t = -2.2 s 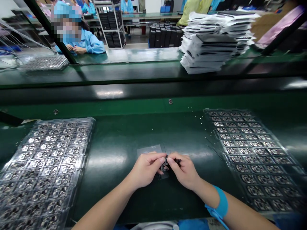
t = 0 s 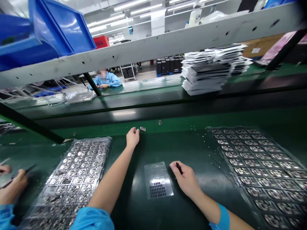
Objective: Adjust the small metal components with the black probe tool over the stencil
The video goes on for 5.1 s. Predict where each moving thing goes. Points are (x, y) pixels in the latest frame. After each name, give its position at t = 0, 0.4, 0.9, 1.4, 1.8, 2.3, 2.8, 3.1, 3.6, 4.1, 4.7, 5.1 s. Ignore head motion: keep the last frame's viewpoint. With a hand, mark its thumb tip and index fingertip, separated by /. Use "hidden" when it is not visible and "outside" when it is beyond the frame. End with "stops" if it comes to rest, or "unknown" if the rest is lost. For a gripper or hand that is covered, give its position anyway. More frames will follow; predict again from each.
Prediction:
small metal component: (160, 122) (160, 120) (162, 121) (167, 176) (164, 177) (166, 174) (166, 173) (160, 158) (140, 133) stops
small metal component: hidden hidden hidden hidden hidden hidden hidden hidden hidden hidden (105, 149) (171, 171)
left hand: (139, 129)/(139, 129) (156, 124)/(154, 124) (160, 123)/(159, 122) (170, 174)/(172, 172) (171, 177)/(173, 180) (171, 175)/(172, 176) (170, 174)/(170, 174) (158, 151)/(157, 152) (141, 161)/(142, 163) (87, 155)/(88, 158) (109, 149)/(108, 148) (174, 169)/(173, 164)
right hand: (172, 163)/(170, 170) (171, 166)/(171, 172) (174, 166)/(173, 171) (171, 167)/(169, 169) (169, 169)/(171, 173) (170, 166)/(170, 170) (171, 164)/(172, 169) (172, 162)/(173, 168) (171, 166)/(172, 172) (170, 168)/(172, 174) (169, 168)/(171, 174) (173, 163)/(173, 167)

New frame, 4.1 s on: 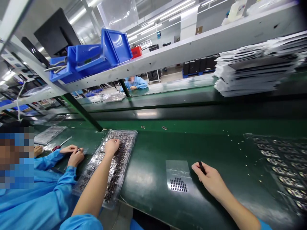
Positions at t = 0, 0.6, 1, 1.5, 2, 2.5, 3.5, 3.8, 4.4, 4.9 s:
black tweezer-like probe tool: (202, 168) (200, 167) (206, 163) (205, 165) (204, 166) (209, 165) (195, 175) (194, 176) (204, 170) (206, 170)
small metal component: hidden (133, 138) (194, 168) (191, 173) (191, 174) (184, 170) (181, 168) (180, 169) (180, 169) (184, 172)
left hand: (120, 141)/(120, 144) (137, 138)/(135, 138) (197, 165)/(197, 163) (196, 172)/(196, 173) (196, 171)/(196, 175) (189, 165)/(187, 168) (183, 163)/(184, 166) (183, 164)/(184, 165) (184, 163)/(185, 167) (187, 164)/(187, 170)
right hand: (193, 165)/(194, 172) (192, 165)/(193, 171) (197, 160)/(196, 165) (194, 164)/(195, 168) (194, 166)/(194, 169) (201, 163)/(198, 171) (187, 175)/(184, 174) (187, 175)/(185, 175) (192, 169)/(192, 172) (195, 168)/(195, 171)

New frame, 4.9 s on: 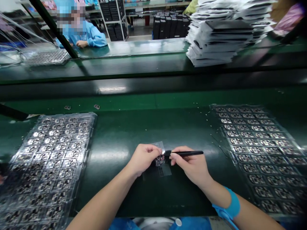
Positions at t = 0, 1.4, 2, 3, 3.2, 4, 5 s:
black tweezer-like probe tool: (184, 153) (185, 161) (178, 154) (179, 161) (180, 160) (189, 161) (186, 162)
small metal component: (160, 160) (160, 158) (164, 161) (166, 163) (167, 164) (170, 162) (157, 157)
left hand: (163, 150)/(163, 156) (164, 149)/(164, 156) (166, 151)/(169, 160) (168, 155)/(171, 152) (167, 154)/(170, 151) (172, 157)/(170, 162) (156, 149)/(161, 158)
right hand: (173, 154)/(171, 156) (177, 157)/(173, 156) (166, 156)/(168, 161) (171, 158)/(171, 166) (172, 156)/(173, 165) (179, 158)/(178, 166) (176, 158)/(174, 165)

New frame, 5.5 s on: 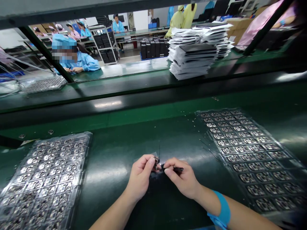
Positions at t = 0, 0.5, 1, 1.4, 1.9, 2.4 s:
black tweezer-like probe tool: (175, 169) (185, 174) (186, 175) (176, 171) (176, 168) (172, 171)
small metal component: (156, 164) (171, 178) (171, 178) (159, 163) (160, 164) (160, 169)
left hand: (154, 158)/(158, 163) (162, 181)/(174, 177) (163, 180)/(173, 177) (159, 166)/(159, 164) (162, 165)/(160, 168) (163, 166)/(160, 166)
right hand: (166, 169)/(165, 172) (171, 169)/(167, 168) (172, 170)/(168, 168) (165, 169)/(167, 175) (164, 167)/(165, 175) (162, 170)/(165, 179)

